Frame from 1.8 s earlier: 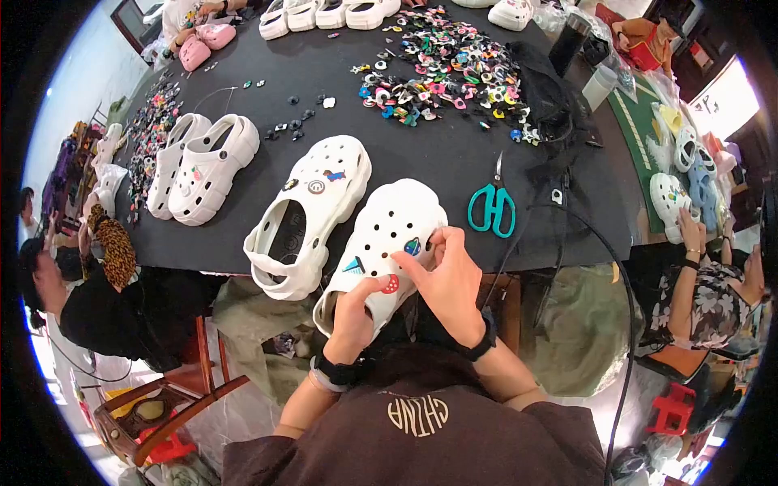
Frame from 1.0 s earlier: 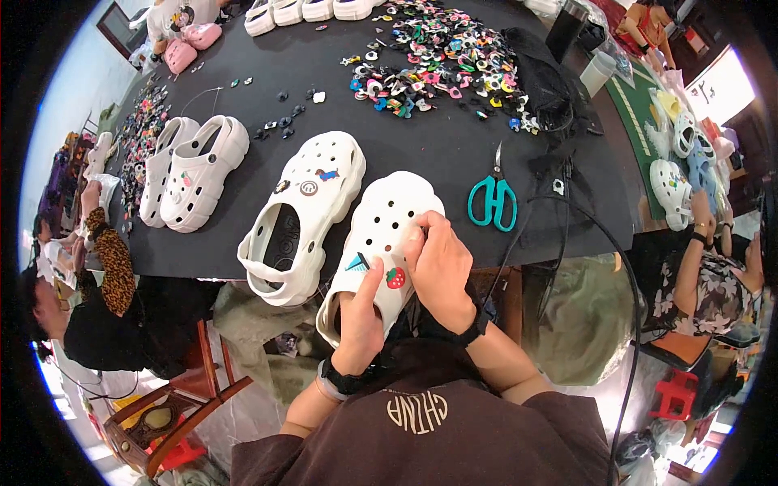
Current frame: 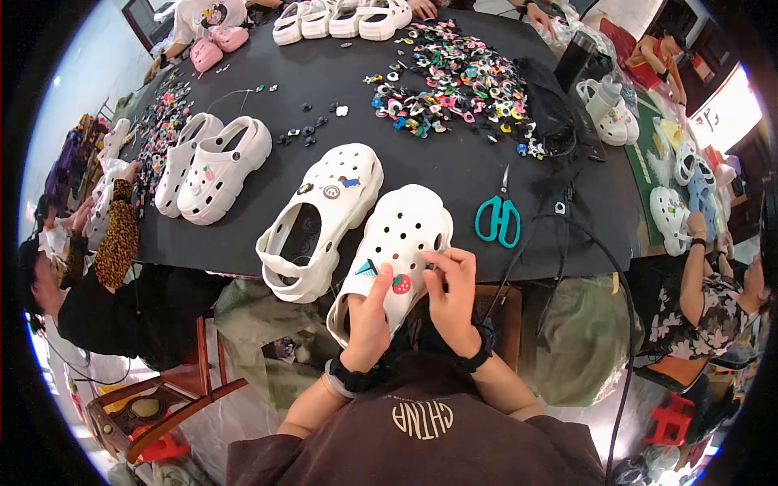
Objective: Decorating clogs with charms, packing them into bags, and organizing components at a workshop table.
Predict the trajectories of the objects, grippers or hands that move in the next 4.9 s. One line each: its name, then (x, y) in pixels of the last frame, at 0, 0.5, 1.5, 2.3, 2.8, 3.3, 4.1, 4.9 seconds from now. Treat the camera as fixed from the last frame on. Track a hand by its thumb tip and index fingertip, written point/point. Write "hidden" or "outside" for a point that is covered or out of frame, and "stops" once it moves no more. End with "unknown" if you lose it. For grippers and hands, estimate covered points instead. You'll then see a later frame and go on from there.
right hand: (426, 271)/(429, 253) (393, 273)/(403, 261) (407, 274)/(409, 261) (408, 282)/(412, 276) (406, 278)/(406, 271) (404, 283)/(400, 267) (405, 280)/(437, 216) (405, 280)/(431, 225)

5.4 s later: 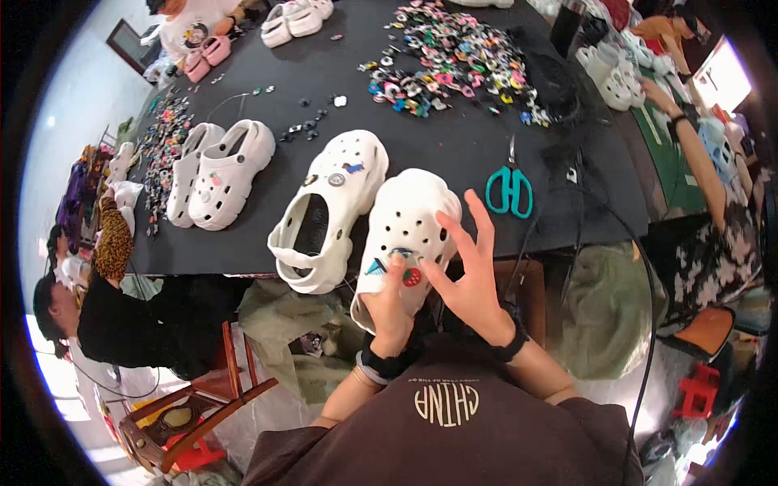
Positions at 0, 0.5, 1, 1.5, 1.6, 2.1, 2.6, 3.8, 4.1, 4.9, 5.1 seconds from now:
white clog with strawberry charm: (404, 243) (408, 250) (403, 249) (402, 250) (401, 250) (408, 251) (401, 241) (421, 205) (436, 205) (445, 197) (444, 196)
white clog with blue dog charm: (328, 209) (328, 209) (328, 209) (328, 209) (328, 209) (328, 209) (328, 209) (328, 209) (361, 219) (377, 217) (375, 217)
blue planet charm: (401, 253) (402, 264) (401, 259) (399, 254) (397, 254) (401, 255) (406, 229) (421, 163) (427, 155) (438, 158) (436, 157)
left hand: (400, 257)/(390, 238) (398, 268)/(394, 247) (397, 263)/(393, 243) (399, 258)/(387, 238) (399, 259)/(386, 239) (404, 265)/(391, 246) (419, 262)/(413, 244) (266, 248)/(268, 233) (353, 281)/(340, 255) (392, 298)/(359, 259) (392, 297)/(360, 258)
right hand: (426, 266)/(443, 219) (421, 257)/(441, 205) (416, 259)/(430, 190) (413, 254)/(428, 190) (408, 254)/(424, 194) (415, 258)/(433, 193) (411, 229)/(451, 172) (439, 253)/(460, 211) (476, 227)/(474, 195) (457, 227)/(437, 203) (455, 232)/(449, 227)

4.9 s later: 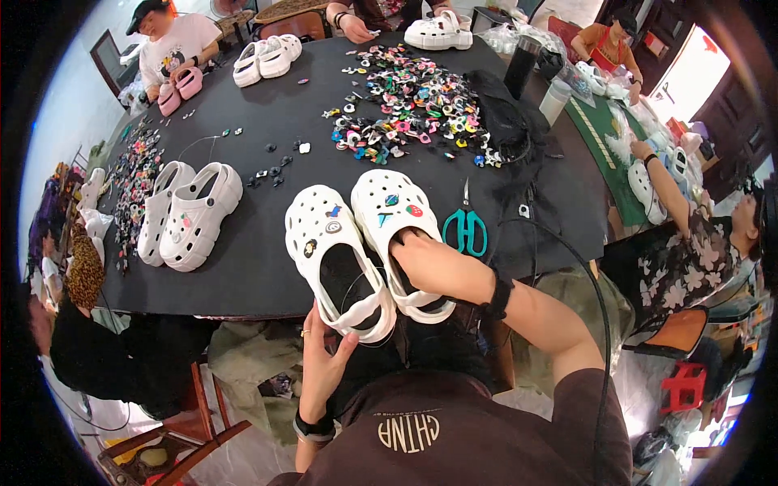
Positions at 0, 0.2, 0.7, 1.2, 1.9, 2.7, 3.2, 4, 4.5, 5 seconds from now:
white clog with strawberry charm: (399, 237) (398, 237) (401, 240) (398, 238) (520, 285) (649, 174) (623, 183) stops
white clog with blue dog charm: (337, 259) (335, 258) (335, 259) (333, 273) (474, 353) (622, 177) (593, 163) stops
blue planet charm: (391, 200) (390, 200) (387, 201) (383, 208) (487, 286) hidden hidden hidden hidden hidden
pair of white clogs with small charms: (188, 215) (188, 215) (188, 215) (188, 215) (188, 215) (188, 215) (188, 215) (190, 214) (238, 209) (365, 236)
left hand: (355, 334)/(322, 298) (355, 334)/(322, 298) (356, 335)/(322, 296) (355, 363)/(332, 325) (306, 300)/(305, 286) (377, 245)/(356, 229) (362, 248)/(344, 233) (196, 192)/(192, 198) (240, 199)/(241, 198) (336, 245)/(364, 215)
right hand: (411, 264)/(392, 243) (410, 269)/(405, 265) (422, 194)/(424, 175) (361, 297)/(393, 272) (522, 353)/(526, 337) (641, 191)/(647, 188) (600, 247)/(600, 242) (473, 293)/(467, 283) (462, 293)/(453, 288) (424, 302)/(431, 264)

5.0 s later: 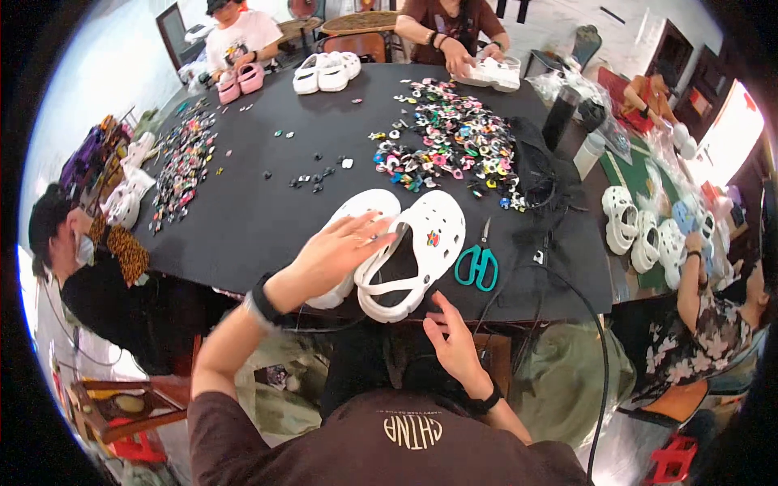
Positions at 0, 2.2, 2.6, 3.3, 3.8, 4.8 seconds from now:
green woven sack: (277, 383) (281, 371) (273, 354) (264, 365) (268, 375) (268, 375)
left hand: (359, 254)/(388, 234) (287, 388)/(288, 389) (228, 358)/(215, 351) (271, 415)/(262, 414) (257, 377)/(250, 371) (263, 399)/(260, 398)
right hand: (427, 324)/(442, 291) (437, 359)/(432, 353) (403, 357)/(396, 354) (383, 357)/(379, 356) (396, 354)/(380, 352) (412, 368)/(403, 361)

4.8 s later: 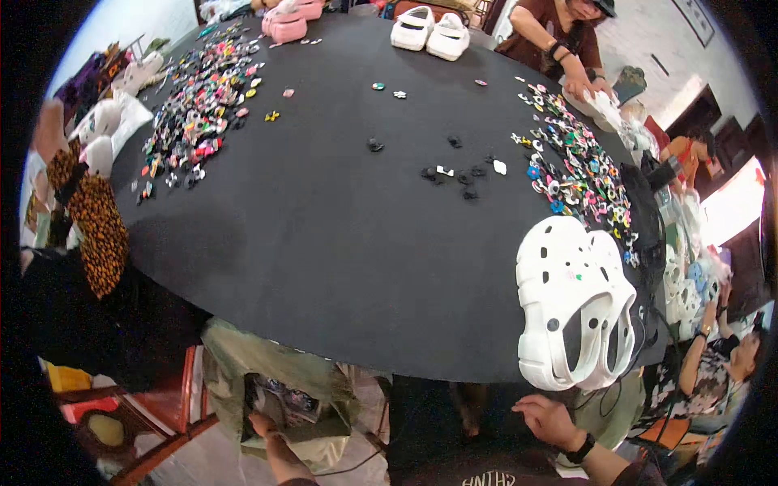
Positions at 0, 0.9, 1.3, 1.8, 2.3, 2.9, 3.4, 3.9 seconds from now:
pair of white clogs with small charms: (574, 304) (574, 304) (574, 304) (574, 304) (574, 304) (584, 308) (578, 306) (617, 396)
clear and white plastic bag: hidden (248, 440) outside (389, 232) (499, 321) (499, 321) (468, 311) (462, 299)
pair of beige clogs with charms: hidden hidden (307, 16) (392, 206) (518, 280) (518, 280) (491, 272) (477, 262)
left hand: (260, 416)/(254, 413) outside unknown
right hand: (523, 417)/(515, 410) (515, 434)/(510, 424) (546, 427)/(544, 418) (567, 428)/(569, 420) (612, 397)/(616, 389) (593, 322)/(606, 311) (577, 311)/(583, 330) (605, 428)/(613, 408)

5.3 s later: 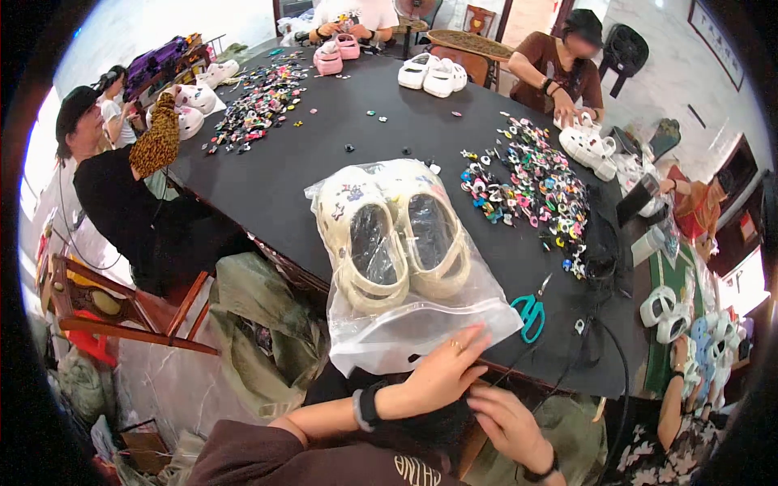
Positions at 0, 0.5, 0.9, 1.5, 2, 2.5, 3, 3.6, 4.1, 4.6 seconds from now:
clear and white plastic bag: (407, 265) (411, 258) (412, 257) (400, 263) (385, 277) (401, 332) (396, 363) (261, 329) (250, 295) (314, 285)
pair of beige clogs with charms: (393, 234) (400, 239) (399, 230) (392, 248) (379, 262) (377, 329) (387, 364) (411, 374) (463, 263) (467, 265)
left hand: (478, 363)/(487, 334) (365, 316)/(343, 278) (394, 325)/(397, 293) (425, 372)/(432, 350) (277, 296)/(283, 273) (281, 314)/(292, 298) (272, 312)/(281, 319) (212, 316)/(221, 316) (222, 304)/(233, 301) (282, 320)/(289, 315)
right hand: (483, 416)/(478, 402) (406, 314)/(417, 282) (421, 318)/(430, 316) (398, 273)/(425, 237) (420, 297)/(426, 282) (420, 374)/(406, 350) (424, 408)/(409, 385) (451, 403)/(444, 387) (485, 277)/(499, 251) (523, 327)/(538, 304)

